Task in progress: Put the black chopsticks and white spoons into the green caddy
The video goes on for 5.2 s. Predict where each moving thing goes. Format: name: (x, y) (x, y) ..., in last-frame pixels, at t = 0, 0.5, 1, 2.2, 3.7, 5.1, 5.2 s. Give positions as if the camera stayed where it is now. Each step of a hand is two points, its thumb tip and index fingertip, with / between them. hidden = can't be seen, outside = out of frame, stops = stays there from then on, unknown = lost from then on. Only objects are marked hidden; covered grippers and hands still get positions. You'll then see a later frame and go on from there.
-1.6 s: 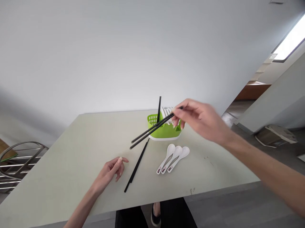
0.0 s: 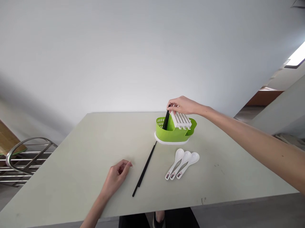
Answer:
pair of black chopsticks: (145, 168) (145, 168) (145, 168) (143, 163) (153, 154) (172, 107) (180, 98)
left hand: (131, 164)/(131, 170) (131, 163)/(130, 170) (131, 164)/(131, 170) (135, 176)/(136, 178) (149, 179)/(150, 187) (136, 151)/(136, 155) (130, 149)/(131, 155)
right hand: (168, 109)/(169, 112) (166, 108)/(167, 109) (163, 107)/(163, 106) (163, 111)/(159, 106) (159, 133)/(162, 134) (183, 90)/(183, 95) (187, 82)/(187, 88)

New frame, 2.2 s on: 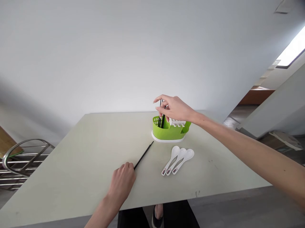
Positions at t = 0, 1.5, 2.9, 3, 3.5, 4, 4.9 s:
pair of black chopsticks: (140, 160) (149, 150) (165, 106) (172, 97) (157, 115) (155, 114) hidden
left hand: (132, 172)/(133, 175) (144, 173)/(146, 181) (133, 148)/(133, 153) (127, 147)/(128, 153) (127, 151)/(127, 159) (127, 151)/(127, 159) (133, 151)/(130, 158)
right hand: (157, 109)/(153, 105) (153, 130)/(157, 131) (174, 90)/(175, 95) (178, 82)/(179, 87) (156, 107)/(158, 109) (154, 103)/(155, 98) (191, 151)/(193, 152)

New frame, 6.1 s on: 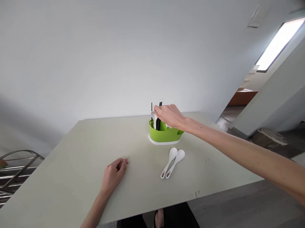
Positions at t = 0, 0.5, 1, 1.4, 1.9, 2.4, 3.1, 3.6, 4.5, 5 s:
white spoon: (155, 119) (149, 121) (158, 122) (158, 122) (158, 122) (158, 122) (158, 122) (159, 119) (154, 125) (155, 128)
white spoon: (176, 162) (176, 162) (176, 162) (175, 161) (178, 143) (161, 121) (162, 129) stops
left hand: (127, 160)/(127, 167) (127, 161)/(126, 168) (131, 162)/(129, 168) (131, 162)/(129, 169) (131, 163)/(129, 170) (131, 165)/(129, 173) (142, 134)/(140, 140) (159, 117)/(155, 118) (152, 123)/(152, 123) (146, 129)/(149, 124)
right hand: (157, 112)/(158, 114) (149, 123)/(147, 119) (185, 147)/(184, 148) (180, 156)/(184, 158) (188, 133)/(191, 137) (166, 115)/(166, 118) (170, 131)/(166, 129) (202, 148)/(196, 150) (197, 154)/(192, 157) (181, 152)/(181, 149)

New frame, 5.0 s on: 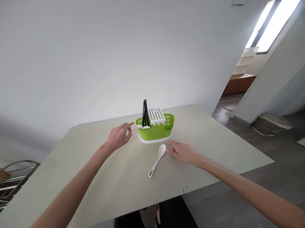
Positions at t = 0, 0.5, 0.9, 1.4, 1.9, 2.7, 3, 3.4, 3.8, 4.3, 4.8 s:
white spoon: (158, 159) (151, 168) (138, 111) (137, 121) (135, 123) (138, 122) (138, 122) (138, 121) (140, 122) (168, 109) (168, 109)
left hand: (129, 131)/(134, 125) (117, 150)/(120, 149) (115, 154)/(118, 152) (116, 156)/(120, 154) stops
right hand: (168, 150)/(169, 146) (154, 150)/(156, 154) (142, 98)/(146, 99) (137, 116)/(136, 114) (136, 124)/(136, 123) (152, 116)/(150, 117) (142, 116)/(144, 116) (135, 120)/(142, 122) (126, 120)/(141, 127) (135, 111)/(143, 120) (148, 125)/(150, 114)

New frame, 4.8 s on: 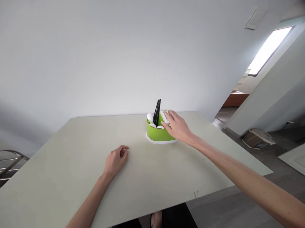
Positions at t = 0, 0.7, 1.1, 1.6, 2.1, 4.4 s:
green utensil caddy: (163, 130) (178, 122) (188, 120) (190, 119) (190, 119) (167, 126)
left hand: (126, 152)/(128, 151) (125, 151)/(127, 151) (126, 150)/(127, 150) (125, 156)/(126, 156) (122, 170)/(119, 170) unknown
right hand: (163, 123)/(164, 113) (182, 113)/(180, 108) (194, 110)/(192, 106) (192, 152)/(190, 141) (191, 153)/(188, 145) (178, 143)/(177, 129)

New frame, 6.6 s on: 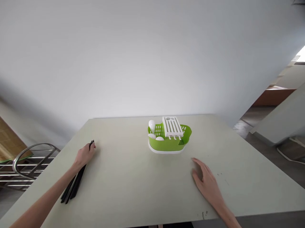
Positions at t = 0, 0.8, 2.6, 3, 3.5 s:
bundle of black chopsticks: (79, 175) (79, 185) stops
white spoon: (152, 136) (152, 136) (109, 151) (97, 171) (96, 169)
white spoon: (160, 139) (160, 139) (108, 144) (101, 160) (105, 159)
green utensil caddy: (169, 138) (169, 138) (169, 148) stops
left hand: (95, 144)/(96, 150) (98, 148)/(94, 141) (109, 135)/(106, 143) (106, 146)/(103, 153) (110, 146)/(107, 147)
right hand: (195, 170)/(193, 160) (184, 150)/(181, 137) (183, 163)/(180, 154) stops

